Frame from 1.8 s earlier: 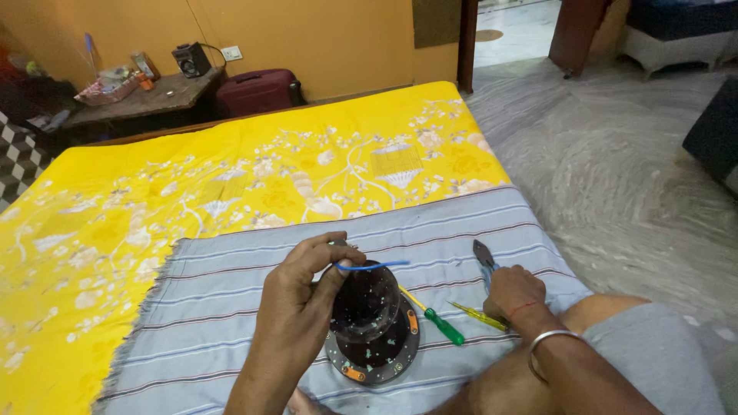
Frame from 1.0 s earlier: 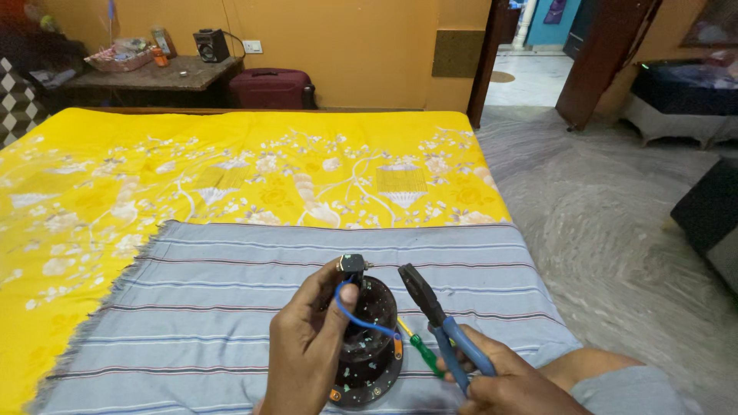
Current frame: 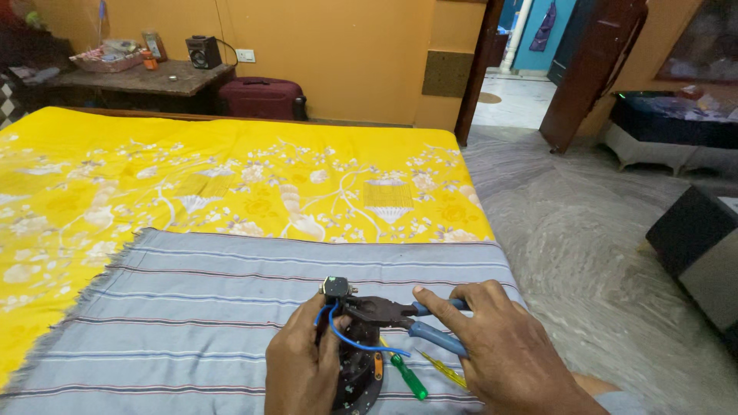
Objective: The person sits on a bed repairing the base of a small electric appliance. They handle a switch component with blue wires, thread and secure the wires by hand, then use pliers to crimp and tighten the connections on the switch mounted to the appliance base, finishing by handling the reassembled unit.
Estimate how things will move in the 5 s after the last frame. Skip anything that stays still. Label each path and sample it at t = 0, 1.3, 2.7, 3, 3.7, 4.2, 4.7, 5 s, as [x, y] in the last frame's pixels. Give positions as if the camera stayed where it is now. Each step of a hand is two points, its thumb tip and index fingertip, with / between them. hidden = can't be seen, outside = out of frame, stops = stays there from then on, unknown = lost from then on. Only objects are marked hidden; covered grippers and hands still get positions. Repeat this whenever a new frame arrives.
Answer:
blue-handled pliers: [401, 316] [398, 337] [387, 342] [391, 350] [394, 337] [394, 327] stops
black switch with blue wires: [336, 287] [337, 298] [329, 311] [326, 315] [326, 306] [324, 303] [321, 297] [320, 297]
left hand: [341, 318]/[330, 289] [336, 327]/[337, 295] [330, 334]/[337, 283] [330, 337]/[332, 296] [328, 327]/[328, 285] [326, 323]/[326, 277] [323, 321]/[327, 269] [323, 320]/[326, 268]
right hand: [473, 357]/[424, 293] [466, 395]/[425, 317] [448, 411]/[420, 322] [454, 411]/[417, 332] [463, 387]/[427, 309] [465, 352]/[431, 298] [470, 340]/[428, 291] [470, 342]/[428, 292]

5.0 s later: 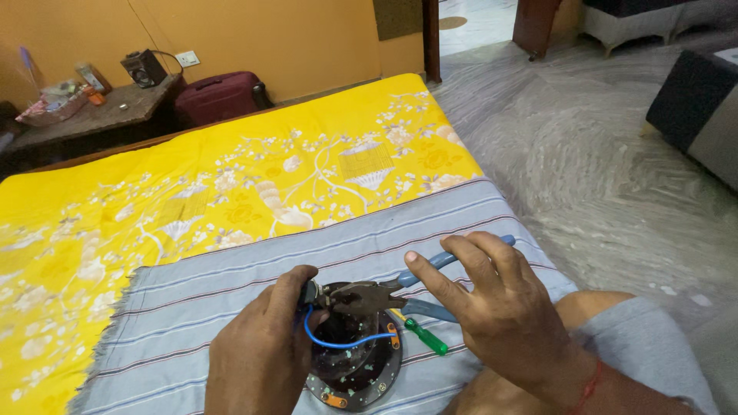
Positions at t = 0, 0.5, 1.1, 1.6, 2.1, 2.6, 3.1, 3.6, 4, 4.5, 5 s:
blue-handled pliers: [389, 296] [386, 294] [384, 295] [386, 298] [387, 315] [394, 320] [399, 326] [400, 335] [406, 352] [426, 377] [431, 292]
black switch with blue wires: [310, 293] [309, 291] [309, 291] [308, 295] [309, 305] [312, 309] [319, 314] [322, 320] [330, 324] [311, 307] [322, 293]
left hand: [321, 314]/[307, 263] [321, 314]/[307, 263] [321, 315]/[306, 267] [326, 315]/[307, 273] [327, 327]/[305, 297] [329, 329]/[305, 303] [334, 333]/[313, 307] [334, 337]/[321, 307] [337, 345]/[330, 309] [330, 324]/[317, 272] [341, 305]/[314, 268]
right hand: [470, 292]/[412, 258] [467, 286]/[409, 255] [457, 285]/[407, 254] [468, 312]/[405, 267] [463, 346]/[405, 293] [458, 358]/[410, 302] [464, 360]/[411, 321] [471, 380]/[420, 373] [471, 393]/[420, 380] [467, 406]/[423, 357] [503, 328]/[440, 254]

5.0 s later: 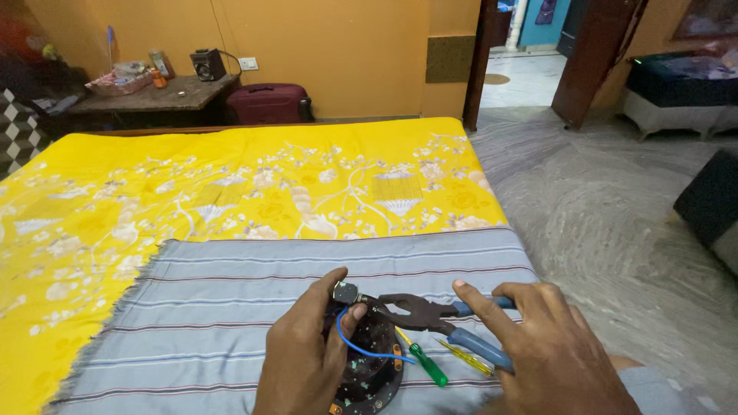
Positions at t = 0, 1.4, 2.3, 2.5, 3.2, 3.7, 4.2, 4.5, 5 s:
blue-handled pliers: [442, 319] [460, 330] [444, 309] [443, 307] [442, 321] [443, 307] [441, 315] [443, 311] [444, 306]
black switch with blue wires: [345, 294] [364, 282] stops
left hand: [360, 309]/[343, 269] [377, 296]/[371, 295] [374, 312]/[358, 260] stops
right hand: [506, 370]/[458, 285] [500, 389]/[469, 307] [509, 349]/[457, 281] [511, 347]/[459, 279] [506, 376]/[448, 313] [503, 350]/[458, 283] [503, 367]/[454, 286] [496, 360]/[459, 281] [501, 347]/[465, 276]

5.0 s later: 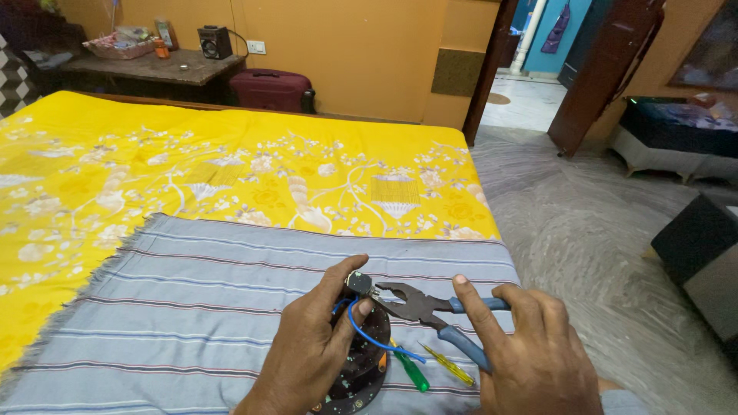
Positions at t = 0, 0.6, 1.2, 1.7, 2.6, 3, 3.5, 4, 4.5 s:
blue-handled pliers: [435, 311] [433, 309] [433, 344] [431, 323] [424, 332] [427, 336] [430, 348] [432, 335] [433, 338]
right hand: [486, 358]/[460, 285] [496, 349]/[465, 281] [471, 395]/[447, 361] [479, 377]/[457, 294] [470, 394]/[449, 312] [468, 390]/[447, 317] [459, 407]/[435, 356] [473, 394]/[453, 312] [472, 394]/[454, 327]

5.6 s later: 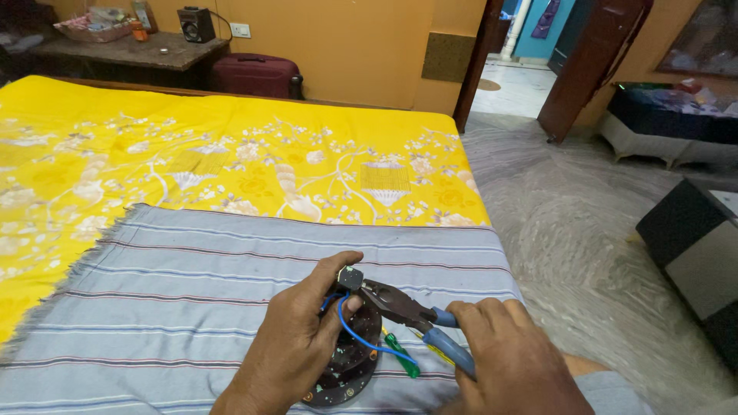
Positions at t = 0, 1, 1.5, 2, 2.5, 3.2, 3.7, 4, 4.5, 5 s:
blue-handled pliers: [421, 320] [426, 329] [414, 319] [416, 308] [412, 307] [409, 308] [410, 317] [409, 326] [410, 328] [403, 330]
black switch with blue wires: [351, 278] [353, 280] [346, 279] [343, 278] [341, 275] [339, 276] [334, 286] [332, 296] [331, 298] [328, 301]
left hand: [357, 299]/[357, 258] [358, 298]/[359, 263] [351, 298]/[352, 267] [353, 296]/[352, 270] [349, 294]/[346, 278] [284, 268]/[342, 262] [347, 206]/[365, 277] [347, 218]/[357, 279] [356, 229]/[354, 275] [348, 228]/[365, 280]
right hand: [463, 371]/[453, 307] [463, 380]/[446, 371] [459, 376]/[441, 299] [462, 365]/[444, 282] [464, 355]/[441, 278] [464, 364]/[443, 290] [453, 363]/[445, 298] [466, 375]/[446, 303] [470, 393]/[441, 317] [455, 388]/[423, 300]

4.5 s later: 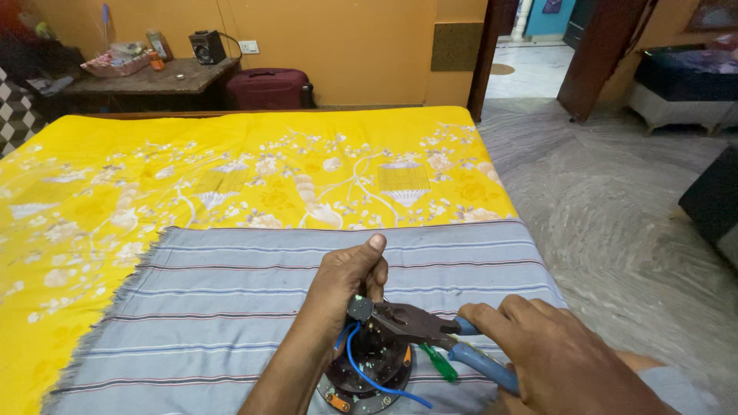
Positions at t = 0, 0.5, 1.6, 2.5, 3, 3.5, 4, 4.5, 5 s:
blue-handled pliers: [443, 332] [435, 333] [435, 343] [422, 334] stops
black switch with blue wires: [360, 308] [357, 311] [350, 314] [345, 311] stops
left hand: [378, 237]/[380, 283] [371, 237]/[392, 287] [357, 232]/[366, 288] [351, 232]/[363, 285] [353, 234]/[362, 286] [345, 232]/[360, 284] [346, 233]/[362, 283] [348, 233]/[373, 279] [342, 231]/[379, 272]
right hand: [511, 396]/[473, 318] [494, 391]/[454, 302] outside/[444, 347] [474, 401]/[449, 302] [475, 388]/[444, 309] [476, 394]/[439, 304] [471, 377]/[450, 297] [470, 366]/[457, 297] [457, 378]/[451, 297]

